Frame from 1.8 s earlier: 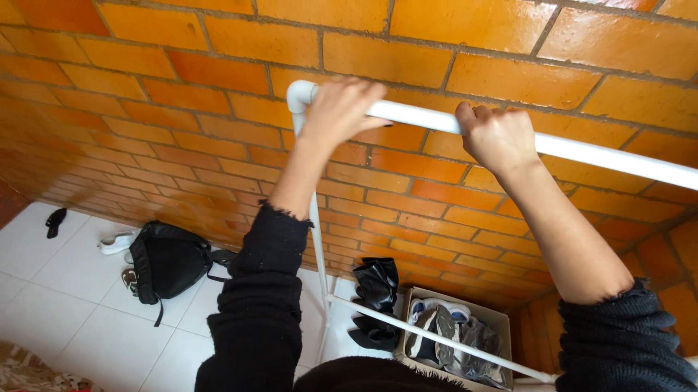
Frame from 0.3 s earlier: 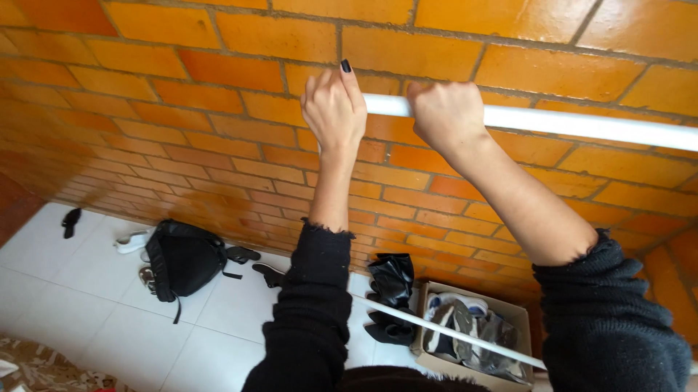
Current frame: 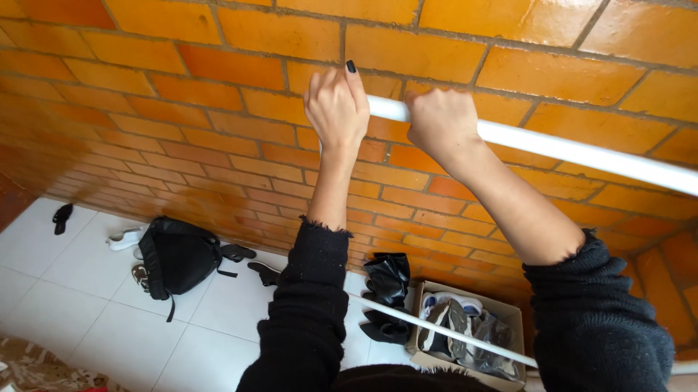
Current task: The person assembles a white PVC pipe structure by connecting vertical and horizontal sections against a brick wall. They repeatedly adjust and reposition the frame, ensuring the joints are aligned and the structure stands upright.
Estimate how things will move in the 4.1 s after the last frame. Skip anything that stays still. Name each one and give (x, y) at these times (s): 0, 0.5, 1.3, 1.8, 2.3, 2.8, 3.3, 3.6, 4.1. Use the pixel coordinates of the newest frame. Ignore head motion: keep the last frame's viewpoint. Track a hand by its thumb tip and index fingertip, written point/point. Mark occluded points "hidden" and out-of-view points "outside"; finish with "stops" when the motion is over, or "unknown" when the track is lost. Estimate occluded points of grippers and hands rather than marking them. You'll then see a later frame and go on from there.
white PVC pipe rack frame: (491, 132) (497, 116) (548, 133) (619, 142) (636, 151) outside (670, 149) (637, 142) (649, 138)
left hand: (349, 65)/(351, 86) (354, 66)/(354, 91) (344, 65)/(349, 88) (397, 88)/(385, 88) (481, 98)/(465, 120) (587, 111)/(551, 142) (607, 87)/(559, 130) outside outside
right hand: (424, 121)/(417, 114) (427, 108)/(422, 101) (473, 105)/(476, 116) (537, 110)/(540, 126) (546, 115)/(554, 135) (604, 131)/(612, 144) outside outside outside

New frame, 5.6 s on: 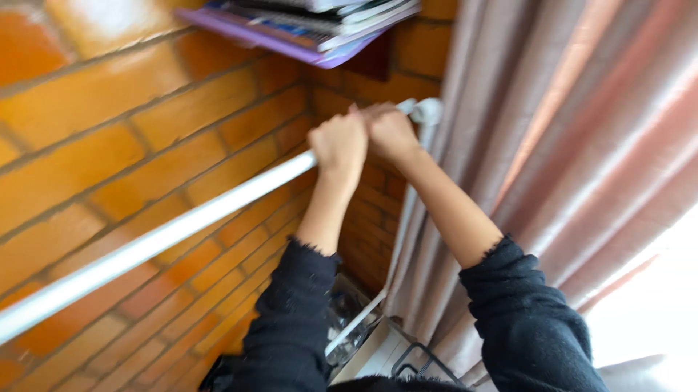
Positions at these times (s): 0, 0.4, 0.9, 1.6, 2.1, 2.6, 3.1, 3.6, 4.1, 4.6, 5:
white PVC pipe rack frame: (251, 191) (262, 184) (264, 190) (263, 194) (263, 193) (282, 203) (280, 195) (282, 200) (291, 204) (274, 204) (205, 226)
left hand: (353, 112)/(351, 137) (355, 122)/(350, 138) (386, 112)/(364, 140) (390, 133)/(365, 141) (389, 128)/(366, 139) (402, 129)/(376, 140) (403, 127)/(375, 139) (396, 128)/(372, 144) (397, 128)/(373, 145) (381, 139)/(355, 150) (291, 153)/(278, 189)
right hand: (359, 119)/(363, 119) (374, 121)/(376, 118) (390, 121)/(393, 111) (384, 112)/(406, 99) (386, 109)/(405, 98) (411, 113)/(413, 109) (407, 113)/(411, 105) (390, 122)/(397, 116) (391, 121)/(399, 117) (397, 118)/(398, 115) (383, 113)/(389, 115)

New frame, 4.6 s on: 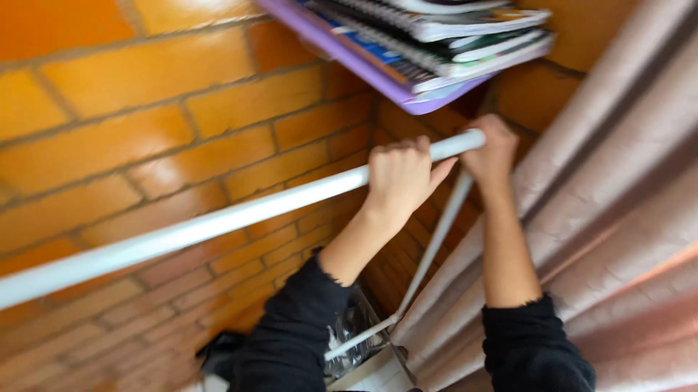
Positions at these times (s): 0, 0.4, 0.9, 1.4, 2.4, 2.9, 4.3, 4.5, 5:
white PVC pipe rack frame: (305, 195) (230, 201) (207, 215) (140, 221) (137, 235) (127, 247) (69, 252) (52, 254) outside
left hand: (444, 155)/(409, 160) (337, 148)/(313, 184) (309, 156)/(300, 187) (217, 173)/(209, 200) (128, 237)/(84, 205) (38, 290)/outside outside outside outside
right hand: (467, 133)/(469, 130) (452, 123)/(459, 128) (316, 159)/(324, 168) (288, 159)/(296, 165) (133, 235)/(94, 212) (51, 288)/outside outside outside outside

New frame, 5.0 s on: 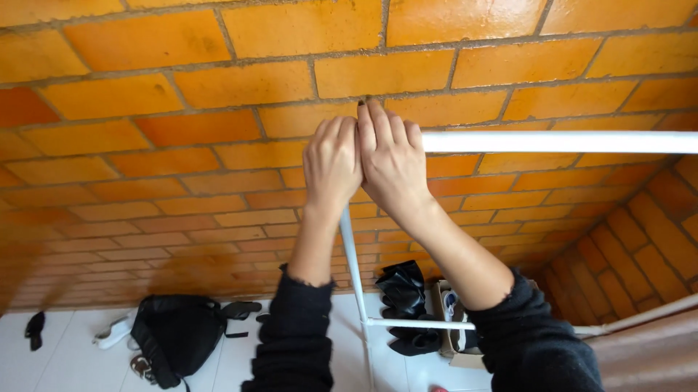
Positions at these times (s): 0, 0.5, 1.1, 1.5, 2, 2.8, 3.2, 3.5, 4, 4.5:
white PVC pipe rack frame: (480, 142) (459, 162) (487, 178) (450, 174) (419, 155) (393, 161) (361, 156) (367, 192) (358, 198) (333, 204)
left hand: (358, 133)/(355, 131) (346, 139)/(343, 151) (345, 145)/(342, 149) (344, 154)/(337, 158) (328, 144)/(323, 142) (297, 143)/(326, 129) (297, 115)/(362, 116) (346, 144)/(376, 147) (346, 171)/(395, 201) (364, 160)/(383, 219)
right hand: (368, 145)/(366, 107) (356, 145)/(365, 159) (358, 156)/(365, 159) (350, 157)/(354, 149) (344, 153)/(352, 129) (361, 190)/(355, 144) (329, 170)/(349, 153) (389, 157)/(400, 161) (375, 167)/(395, 167) (334, 182)/(342, 180)

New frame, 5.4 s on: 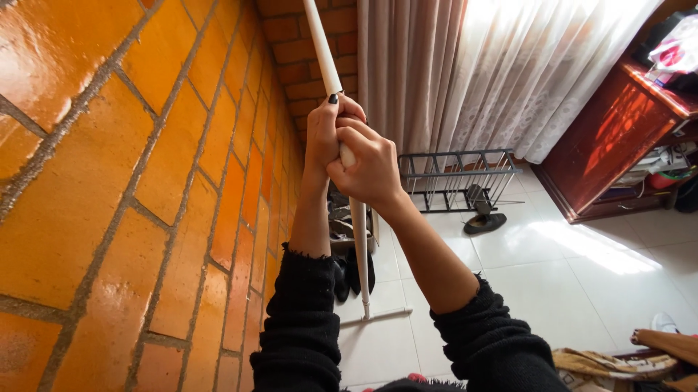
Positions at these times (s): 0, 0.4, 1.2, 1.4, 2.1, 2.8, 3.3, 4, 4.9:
white PVC pipe rack frame: (348, 155) (350, 150) (358, 150) (350, 142) (352, 144) (351, 162) (347, 86) (363, 181) (363, 181)
left hand: (332, 101)/(358, 119) (337, 86)/(362, 112) (368, 140)/(380, 117) (381, 146)/(383, 128) (380, 128)/(377, 122) (356, 118)/(371, 106) (363, 137)/(377, 120) (308, 209)/(294, 174) (345, 279)/(334, 263)
right hand: (335, 158)/(333, 138) (339, 149)/(337, 132) (347, 144)/(348, 131) (333, 145)/(334, 124) (335, 133)/(337, 125) (337, 135)/(339, 140) (360, 96)/(386, 96) (378, 161)/(364, 118) (415, 279)/(409, 261)

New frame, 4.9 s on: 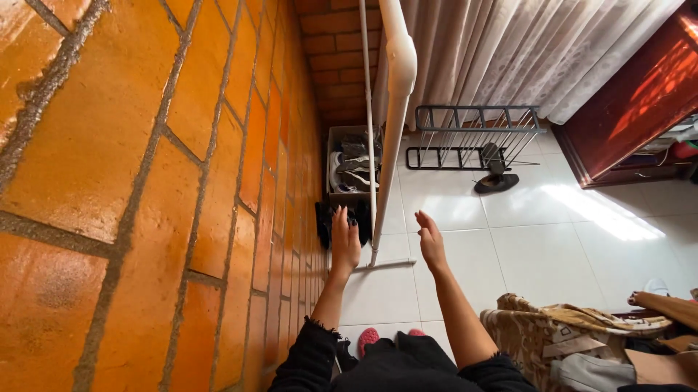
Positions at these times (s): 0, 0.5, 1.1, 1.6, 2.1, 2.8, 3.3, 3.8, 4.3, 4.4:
white PVC pipe rack frame: (395, 120) (395, 120) (395, 120) (368, 178) (371, 184) (373, 190) (368, 168) (355, 177) (367, 170) (367, 169)
left hand: (355, 223)/(344, 208) (365, 230)/(355, 217) (365, 237)/(356, 225) (378, 231)/(358, 214) (376, 216)/(357, 205) (382, 215)/(372, 208) (373, 213)/(371, 209) (363, 224)/(360, 215) (368, 222)/(367, 213) (367, 221)/(366, 212)
right hand: (424, 228)/(420, 210) (421, 231)/(415, 211) (406, 245)/(401, 228) (370, 237)/(379, 221) (366, 216)/(371, 209) (369, 221)/(372, 216) (365, 215)/(367, 214) (357, 227)/(358, 224) (365, 214)/(362, 215) (365, 213)/(363, 212)

